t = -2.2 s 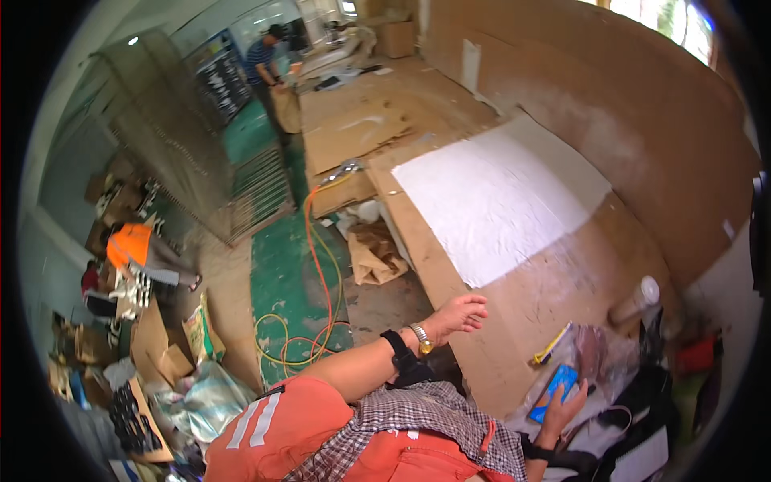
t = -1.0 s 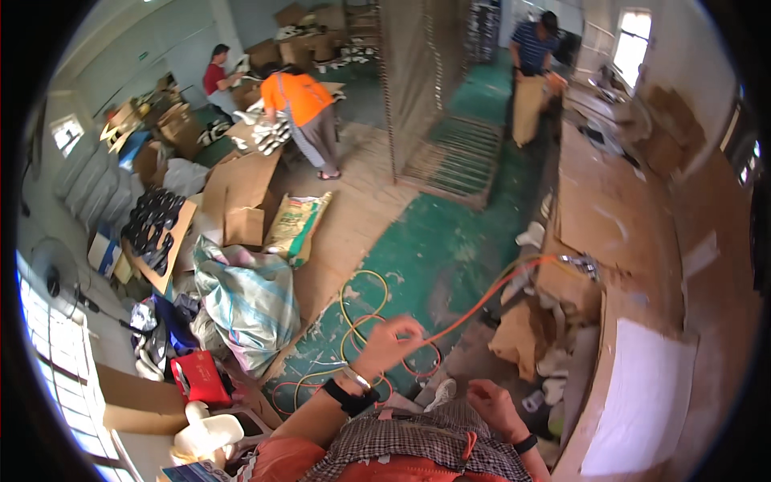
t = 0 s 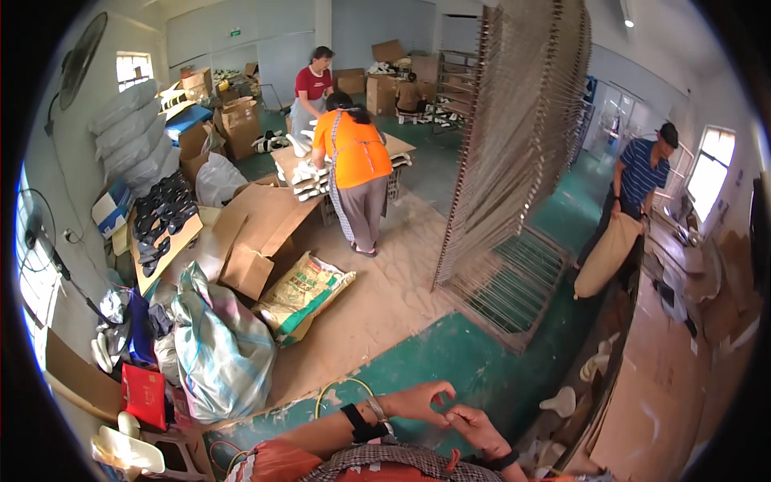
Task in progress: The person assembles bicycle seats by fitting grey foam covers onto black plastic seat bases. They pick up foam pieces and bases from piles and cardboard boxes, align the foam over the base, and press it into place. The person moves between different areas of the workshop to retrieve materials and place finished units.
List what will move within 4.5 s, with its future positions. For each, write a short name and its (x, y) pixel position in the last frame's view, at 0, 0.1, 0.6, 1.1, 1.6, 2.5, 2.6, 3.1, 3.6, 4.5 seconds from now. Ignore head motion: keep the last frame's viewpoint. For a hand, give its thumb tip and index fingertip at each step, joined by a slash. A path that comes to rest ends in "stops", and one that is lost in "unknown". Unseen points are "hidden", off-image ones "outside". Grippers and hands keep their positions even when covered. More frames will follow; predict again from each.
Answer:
left hand: (446, 422)/(454, 396) (442, 394)/(448, 369) (442, 332)/(446, 312) (472, 301)/(482, 289) (533, 323)/(548, 319) (613, 290)/(612, 288) (612, 282)/(610, 279) (629, 284)/(627, 284) (652, 298)/(650, 293) (654, 299)/(660, 290)
right hand: (449, 417)/(445, 422) (444, 389)/(441, 396) (441, 330)/(441, 339) (472, 300)/(473, 306) (534, 327)/(530, 332) (628, 312)/(628, 318) (634, 304)/(633, 310) (667, 301)/(666, 301) (677, 332)/(676, 334) (662, 322)/(662, 331)

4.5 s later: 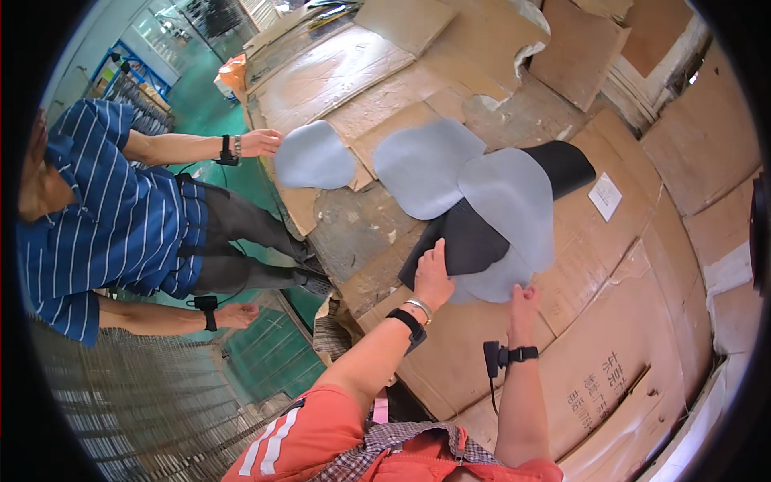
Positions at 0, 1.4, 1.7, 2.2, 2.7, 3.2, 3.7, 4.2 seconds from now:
stack of grey and black seat covers: (473, 247) (446, 263) (448, 296) (489, 303) (481, 330) (453, 302) stops
grey seat cover: (512, 199) (512, 199) (512, 199) (512, 199) (512, 199) (512, 199) (513, 199) (597, 356)
grey seat cover with black underside: (418, 265) (418, 265) (418, 265) (418, 265) (418, 265) (418, 265) (463, 237) (364, 292)
left hand: (450, 278)/(440, 240) (439, 285)/(442, 282) (421, 311)/(430, 302) (418, 315)/(451, 313) (443, 343)/(444, 329) (417, 316)/(409, 312) (412, 239)/(407, 237) (324, 247)/(338, 241)
right hand: (516, 286)/(527, 285) (503, 284)/(503, 278) (487, 309)/(490, 299) (480, 323)/(482, 312) (500, 372)/(499, 364) (501, 371)/(502, 377) (540, 256)/(550, 254) (618, 334)/(605, 322)

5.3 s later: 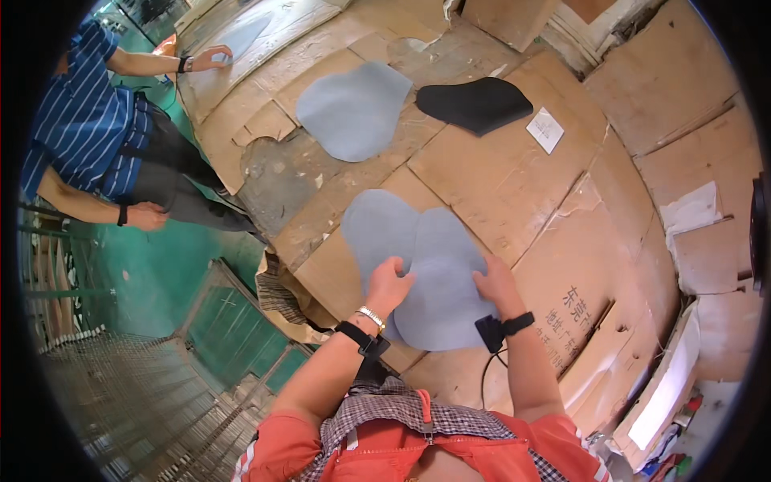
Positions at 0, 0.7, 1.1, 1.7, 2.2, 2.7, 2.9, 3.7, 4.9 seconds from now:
stack of grey and black seat covers: (381, 236) (381, 236) (381, 236) (381, 236) (381, 236) (381, 236) (381, 236) (381, 236) (400, 279)
grey seat cover: (441, 277) (436, 271) (435, 269) (413, 256) (413, 256) hidden hidden hidden hidden
black seat cover: (475, 105) (475, 105) (475, 105) (475, 105) (467, 95) (398, 244) hidden hidden hidden
grey seat cover: (353, 111) (353, 111) (353, 111) (353, 111) (355, 112) (287, 159) (337, 222) (415, 253) (403, 257)
left hand: (413, 278)/(402, 266) (416, 279)/(401, 279) (420, 278)/(412, 274) (325, 186)/(317, 188) (336, 149)/(331, 151) (284, 194)/(281, 193) (364, 262)/(363, 256) (384, 268)/(365, 261) (397, 297)/(389, 286)
right hand: (476, 272)/(482, 260) (469, 269)/(479, 257) (459, 261)/(468, 252) (463, 166)/(477, 146) (506, 115)/(504, 111) (438, 209)/(449, 192) (402, 240)/(381, 238) (474, 260)/(485, 248) (444, 261)/(449, 239)

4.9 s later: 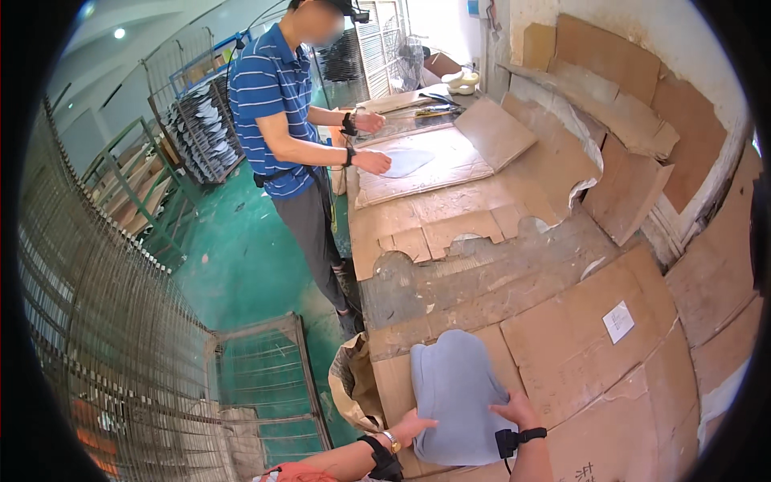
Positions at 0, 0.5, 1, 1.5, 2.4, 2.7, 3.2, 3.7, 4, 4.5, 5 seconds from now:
stack of grey and black seat covers: (458, 399) (433, 396) (467, 479) hidden hidden hidden hidden hidden hidden hidden hidden
left hand: (439, 421)/(437, 411) (436, 414)/(434, 418) (438, 447)/(446, 432) outside unknown
right hand: (492, 409)/(504, 395) (426, 439)/(431, 425) outside/(497, 471) outside unknown

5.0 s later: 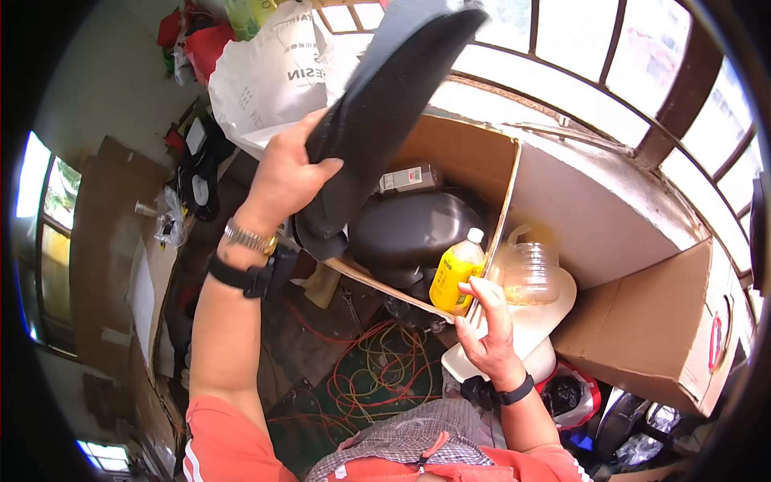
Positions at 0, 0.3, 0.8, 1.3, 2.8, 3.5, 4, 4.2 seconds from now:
stack of grey and black seat covers: (379, 114) (418, 160) (427, 204) (343, 230) hidden hidden hidden hidden
left hand: (336, 162)/(337, 118) (366, 185)/(382, 163) (381, 184)/(388, 163) (260, 312)/(258, 311) outside outside outside outside
right hand: (457, 320)/(471, 283) (458, 319)/(458, 289) (460, 323)/(454, 298) (426, 345)/(417, 329) outside outside outside outside

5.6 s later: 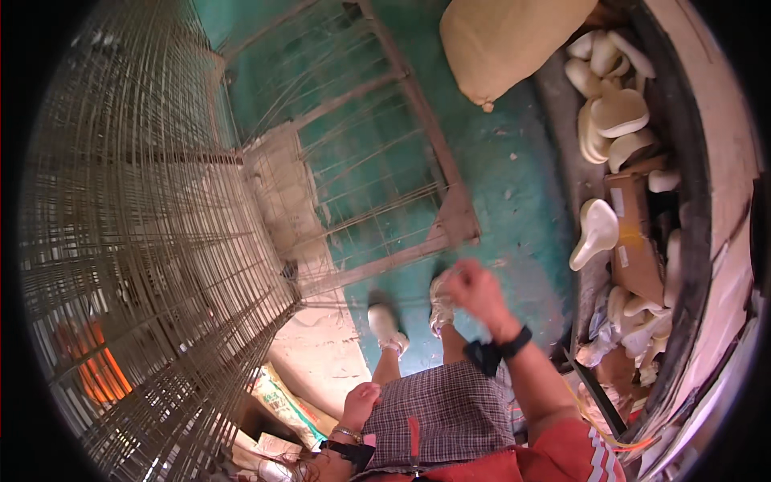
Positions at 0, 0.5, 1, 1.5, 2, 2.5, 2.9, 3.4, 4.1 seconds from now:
tan woven sack: (506, 42) (506, 42) (506, 42) (506, 42) (506, 42) (506, 42) (506, 42) (506, 42) outside
left hand: (377, 389)/(378, 386) (341, 387)/(317, 366) (243, 390)/(234, 383) (236, 378)/(242, 369) (299, 358)/(301, 347) (401, 300)/(402, 292) (408, 244)/(409, 238) (357, 264)/(359, 260) (423, 29)/(418, 39)
right hand: (446, 279)/(457, 271) (432, 370)/(429, 344) (338, 377)/(345, 335) unknown

